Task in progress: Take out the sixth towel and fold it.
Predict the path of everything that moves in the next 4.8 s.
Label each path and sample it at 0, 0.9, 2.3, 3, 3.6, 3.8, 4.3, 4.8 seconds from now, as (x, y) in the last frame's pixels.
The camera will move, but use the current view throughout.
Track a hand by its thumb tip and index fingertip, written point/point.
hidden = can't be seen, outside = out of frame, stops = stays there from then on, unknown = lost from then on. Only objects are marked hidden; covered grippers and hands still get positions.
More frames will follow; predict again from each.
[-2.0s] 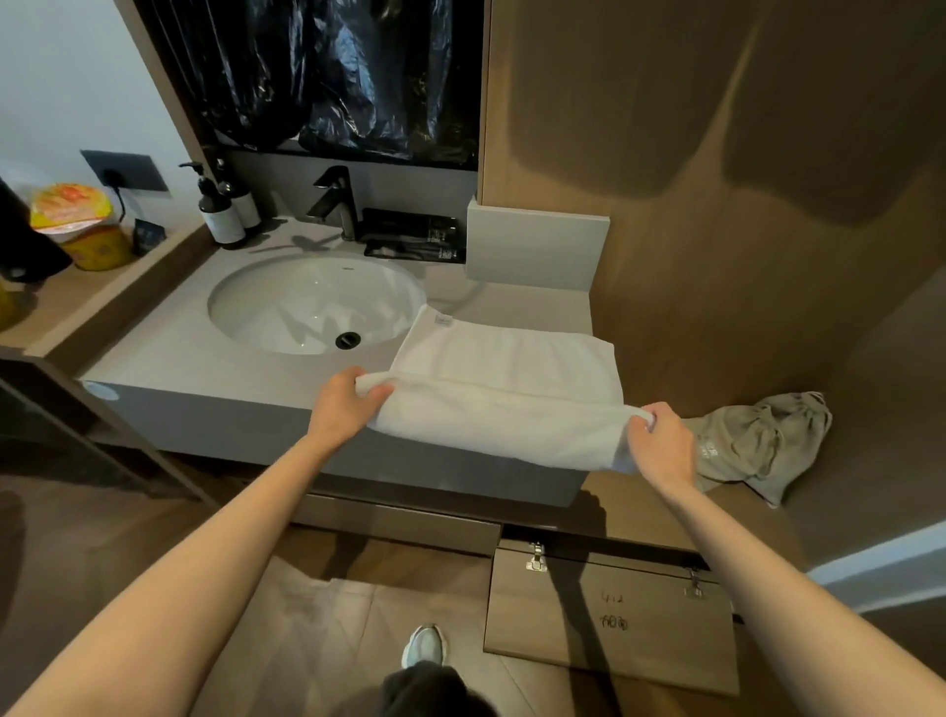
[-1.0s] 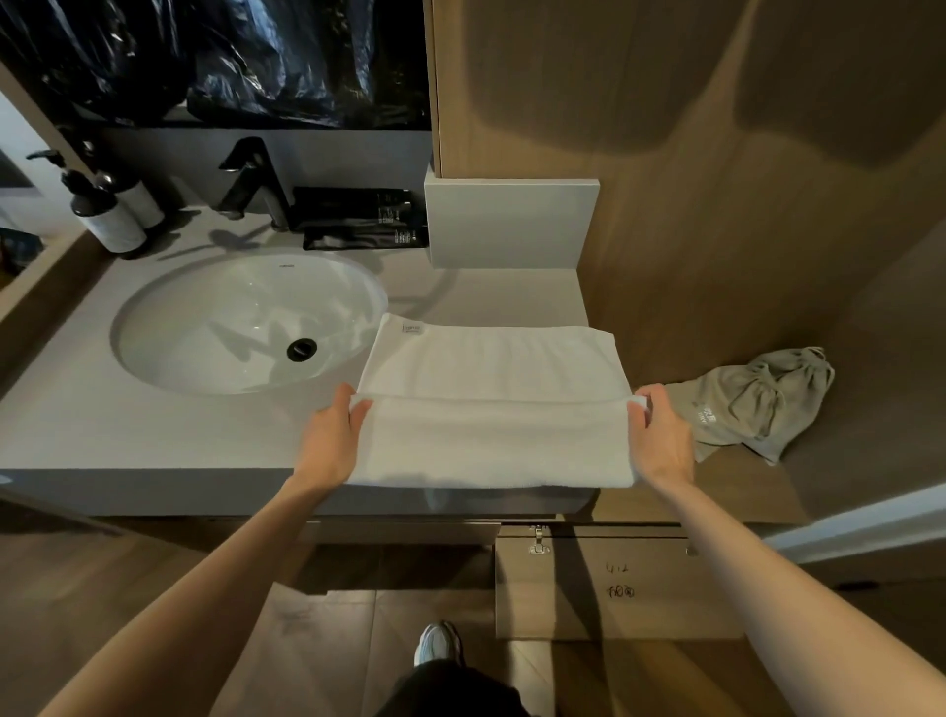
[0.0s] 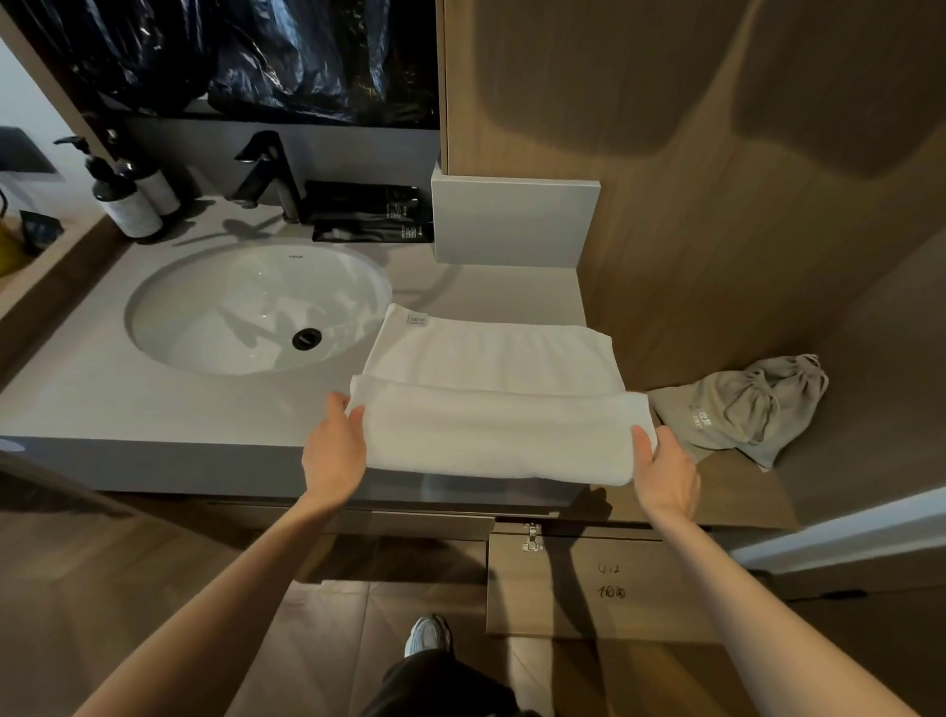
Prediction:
white hand towel: (500, 399) (493, 400) (448, 429) (446, 388) (444, 377) stops
left hand: (359, 404)/(349, 407) (473, 419)/(480, 375) (333, 495)/(391, 445) (303, 387)/(281, 385) (316, 347)/(313, 357) (319, 347)/(312, 357) (417, 357)/(419, 329) (391, 367)/(389, 335)
right hand: (642, 424)/(643, 453) (503, 441)/(494, 396) (575, 485)/(527, 428) (591, 370)/(597, 357) (575, 352)/(581, 350) (575, 356)/(584, 350) (436, 374)/(432, 327) (485, 369)/(498, 337)

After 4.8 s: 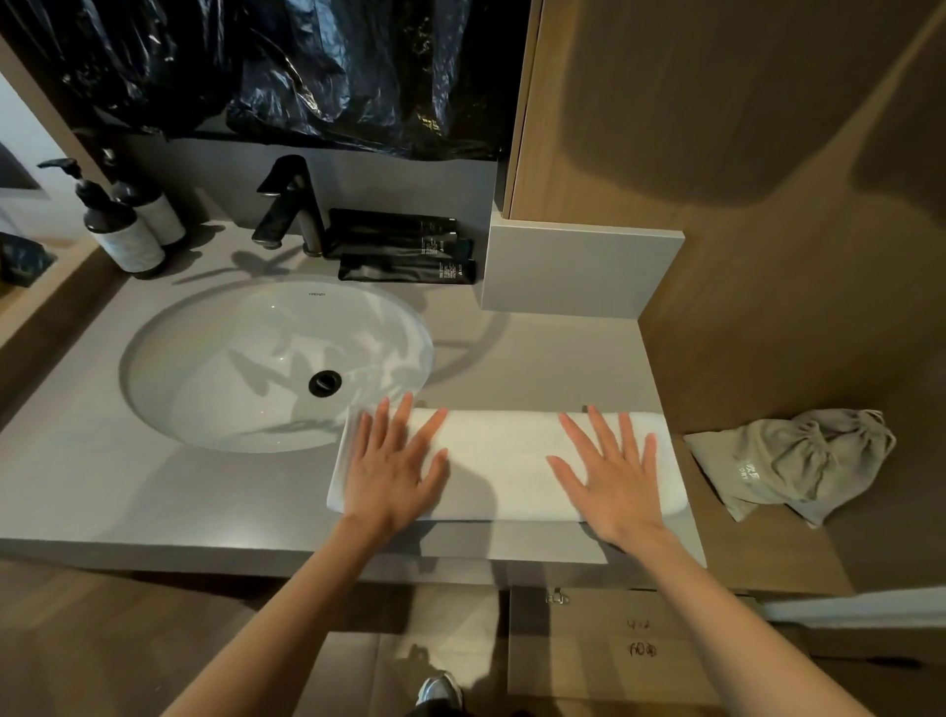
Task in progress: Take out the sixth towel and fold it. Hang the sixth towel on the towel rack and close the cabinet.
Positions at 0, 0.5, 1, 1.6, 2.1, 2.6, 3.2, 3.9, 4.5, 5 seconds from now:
white hand towel: (506, 466) (512, 496) (526, 542) (799, 712) (804, 640) hidden hidden hidden hidden hidden
left hand: (444, 451)/(439, 406) (457, 504)/(431, 437) (422, 581)/(438, 503) outside/(634, 533) unknown
right hand: (558, 457)/(566, 410) (561, 511)/(586, 442) (684, 573)/(606, 519) (804, 536)/(771, 538) unknown

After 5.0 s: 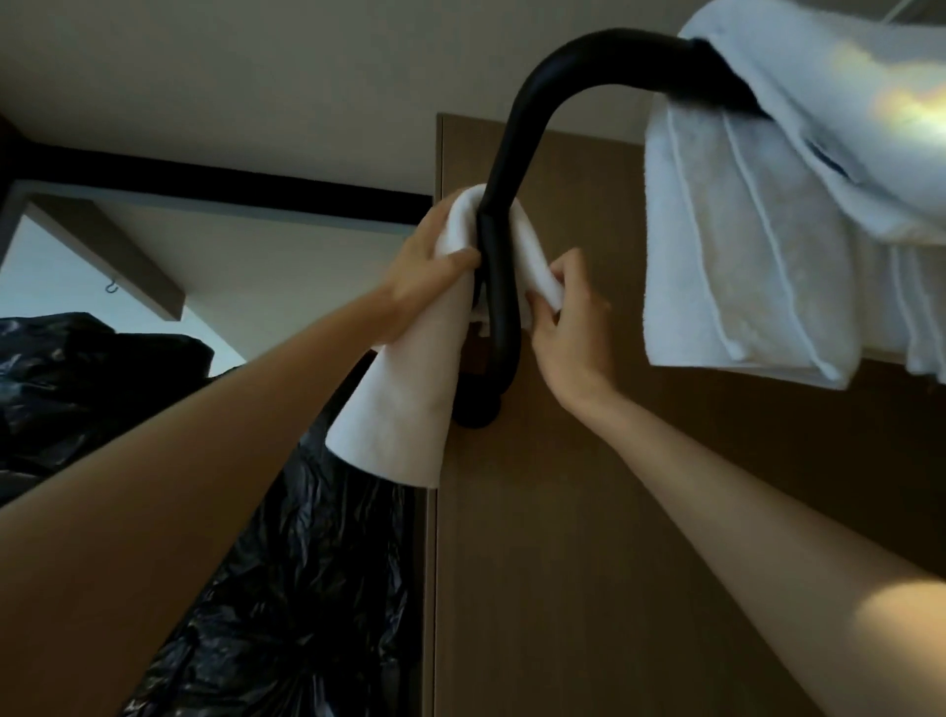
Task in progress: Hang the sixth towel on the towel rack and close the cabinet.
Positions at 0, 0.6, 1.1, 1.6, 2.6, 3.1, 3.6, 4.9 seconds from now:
white hand towel: (436, 318) (477, 229) (457, 225) (460, 227) (460, 225) (464, 232) (470, 225) (396, 199)
left hand: (478, 257)/(483, 194) (412, 303)/(432, 255) (444, 350)/(389, 298) (360, 381)/(369, 392) (474, 282)/(421, 253) (451, 329)/(455, 240) (447, 235)/(452, 237) (420, 331)/(406, 252)
right hand: (531, 291)/(541, 285) (576, 363)/(595, 356) (541, 346)/(594, 357) (555, 384)/(573, 343) (515, 323)/(574, 252) (543, 302)/(543, 249) (509, 264)/(535, 257) (545, 386)/(545, 264)

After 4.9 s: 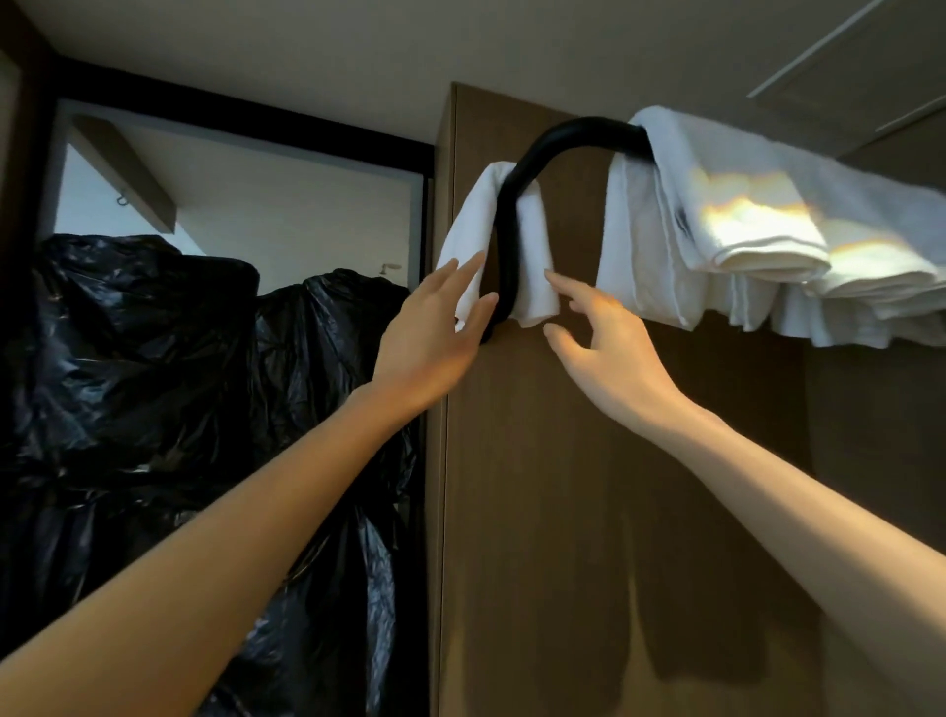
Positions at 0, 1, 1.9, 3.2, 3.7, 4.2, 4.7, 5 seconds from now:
left hand: (492, 292)/(477, 246) outside outside outside outside unknown
right hand: (547, 321)/(550, 262) outside outside outside outside unknown

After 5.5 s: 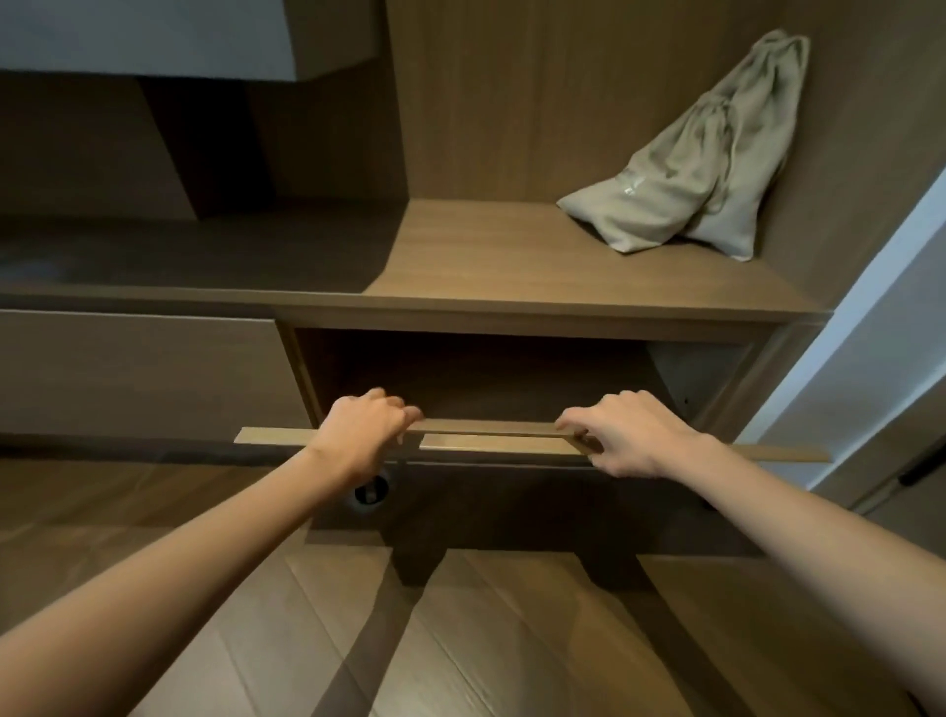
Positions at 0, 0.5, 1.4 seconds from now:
wooden drop-down cabinet door: (525, 466) (518, 408) (514, 386)
left hand: (392, 439)/(425, 399) (396, 355)/(424, 262) (418, 309)/(427, 264)
right hand: (583, 451)/(552, 419) (582, 370)/(573, 268) (564, 331)/(566, 270)

